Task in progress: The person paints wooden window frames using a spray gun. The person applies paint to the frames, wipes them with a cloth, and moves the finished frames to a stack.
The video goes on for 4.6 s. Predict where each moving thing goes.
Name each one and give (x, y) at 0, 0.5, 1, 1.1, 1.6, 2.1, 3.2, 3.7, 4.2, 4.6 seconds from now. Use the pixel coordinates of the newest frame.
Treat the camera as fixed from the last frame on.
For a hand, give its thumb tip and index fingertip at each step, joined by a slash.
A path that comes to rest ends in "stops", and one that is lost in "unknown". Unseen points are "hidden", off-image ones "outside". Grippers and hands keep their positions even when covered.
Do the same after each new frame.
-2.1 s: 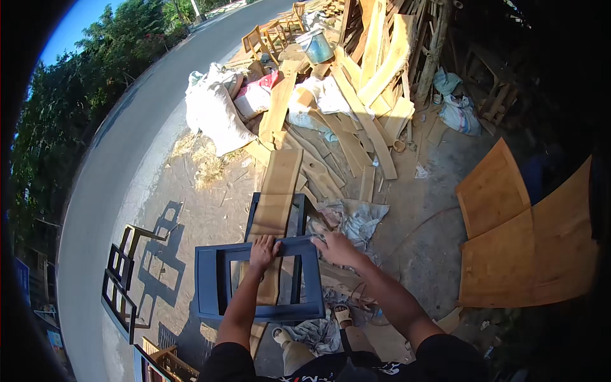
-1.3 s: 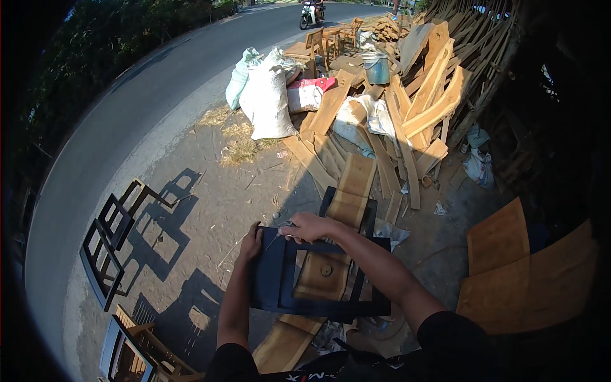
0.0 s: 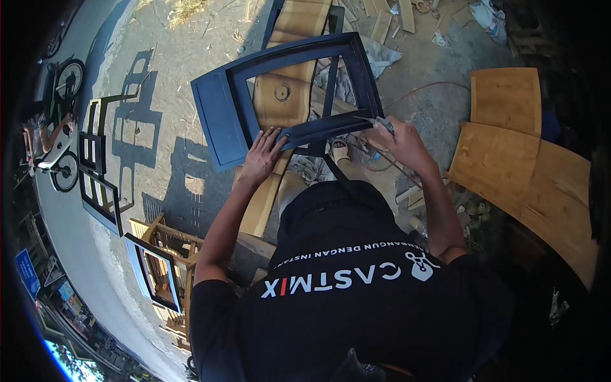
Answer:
dark wooden window frame: (284, 97) (303, 95) (291, 96) (293, 96) (288, 100) (275, 98) (249, 116) (257, 115) (281, 101) (296, 99)
metal air spray gun with orange hose: (382, 124) (426, 135) (409, 77) (397, 72) (269, 73) (241, 53) (198, 130) (238, 152) (339, 131) (420, 146)
left hand: (279, 154)/(287, 134) (365, 140)/(377, 119) (359, 52)/(358, 38) (354, 48)/(350, 36) (234, 71)/(225, 61) (239, 100)/(221, 87) (238, 159)/(228, 143) (243, 167)/(233, 159) (273, 164)/(256, 149) (322, 139)/(335, 120)
right hand: (377, 127)/(385, 132) (422, 130)/(420, 140) (404, 73)/(406, 83) (391, 69)/(395, 78) (261, 78)/(273, 77) (230, 58)/(254, 56) (196, 137)/(209, 119) (233, 162)/(249, 151) (333, 135)/(341, 134) (421, 140)/(415, 152)

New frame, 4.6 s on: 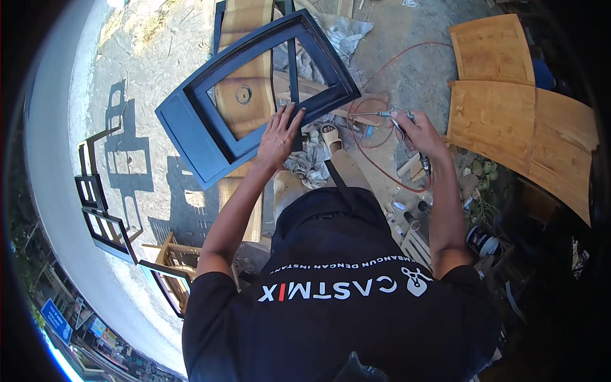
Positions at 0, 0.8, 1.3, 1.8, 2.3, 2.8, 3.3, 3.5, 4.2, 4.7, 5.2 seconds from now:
dark wooden window frame: (256, 97) (275, 81) (253, 92) (250, 99) (240, 101) (243, 102) (254, 96) (258, 93) (285, 82) (268, 83) (257, 89)
metal air spray gun with orange hose: (399, 116) (378, 42) (299, 24) (183, 41) (200, 106) (258, 118) (332, 57) (392, 69) (390, 74) (364, 63) (406, 75)
left hand: (293, 131)/(302, 108) (310, 16)/(303, 16) (223, 57)/(218, 61) (168, 102)/(169, 98) (202, 163)/(188, 157) (214, 171)/(195, 176) (305, 134)/(299, 117) (313, 124)/(317, 103) (341, 70)/(330, 67) (300, 87)/(290, 64) (285, 141)/(279, 111)
right hand: (398, 108)/(395, 123) (373, 31)/(370, 48) (294, 24)/(309, 34) (175, 56)/(198, 50) (195, 115)/(214, 101) (252, 128)/(271, 118) (327, 65)/(345, 62) (383, 67)/(390, 80) (387, 63)/(383, 81) (366, 57)/(365, 60) (406, 68)/(396, 76)

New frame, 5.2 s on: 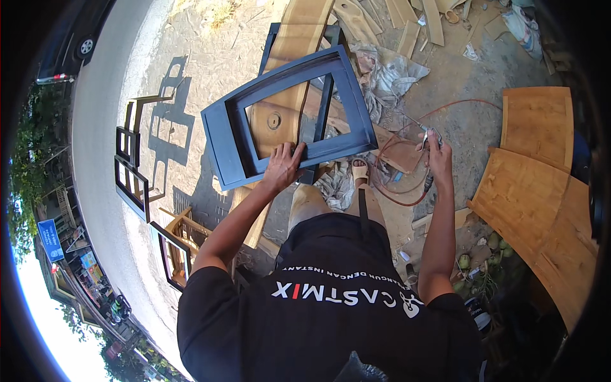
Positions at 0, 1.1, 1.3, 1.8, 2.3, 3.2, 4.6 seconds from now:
dark wooden window frame: (288, 117) (151, 169) (156, 168) (169, 154) (164, 161) (162, 120) (279, 104)
metal air spray gun with orange hose: (430, 138) (222, 121) (205, 175) (83, 142) (224, 82) (412, 128) (371, 101)
left hand: (301, 169)/(302, 142) (115, 193)/(122, 172) (127, 196)/(129, 174) (144, 183)/(152, 157) (139, 193)/(141, 162) (147, 120)/(147, 94) (315, 138)/(314, 117)
right hand: (430, 131)/(420, 136) (210, 153)/(228, 146) (200, 186)/(217, 174) (82, 159)/(99, 130) (211, 95)/(237, 77) (406, 121)/(399, 126) (360, 107)/(378, 113)

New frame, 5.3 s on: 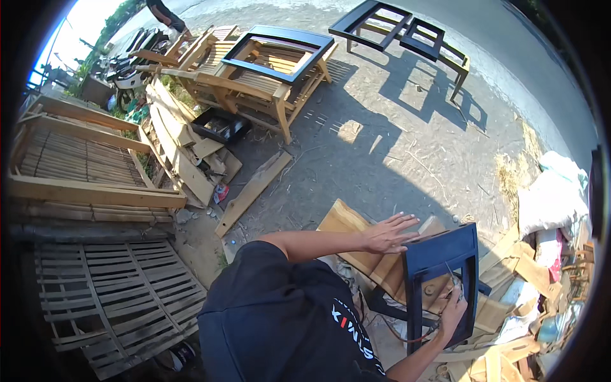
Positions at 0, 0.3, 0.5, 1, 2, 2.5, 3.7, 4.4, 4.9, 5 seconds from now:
metal air spray gun with orange hose: (456, 286) (458, 277) (449, 273) (457, 285) (458, 268) (458, 273) (481, 255) (452, 296) (438, 330) (443, 318)
left hand: (405, 250)/(419, 233) (249, 173)/(237, 161) (205, 215)/(192, 212) (205, 256)/(208, 258) (193, 253)/(192, 256) (220, 226)/(215, 227) (454, 239)/(463, 220) (414, 282)/(433, 266) (404, 330)/(417, 322) outside
right hand: (456, 288)/(445, 292) (461, 280)/(450, 282) (451, 273)/(442, 276) (460, 289)/(452, 290) (461, 266)/(452, 270) (457, 270)/(451, 273) (485, 249)/(481, 264) (454, 293)/(448, 297) (439, 328)/(434, 328) (443, 317)/(438, 317)

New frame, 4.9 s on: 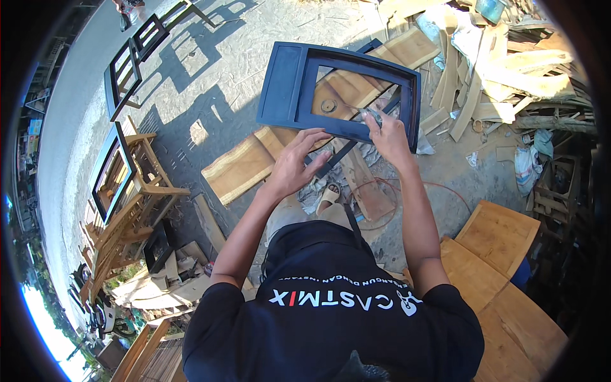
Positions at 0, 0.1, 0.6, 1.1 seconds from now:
metal air spray gun with orange hose: (371, 116) (358, 106) (319, 109) (328, 95)
left hand: (329, 155)/(328, 136) (372, 201)/(374, 186) outside/(382, 377) (308, 122)/(292, 98)
right hand: (366, 114)/(370, 119) (352, 105)/(357, 111) (308, 110)/(320, 114) (319, 94)/(327, 101)

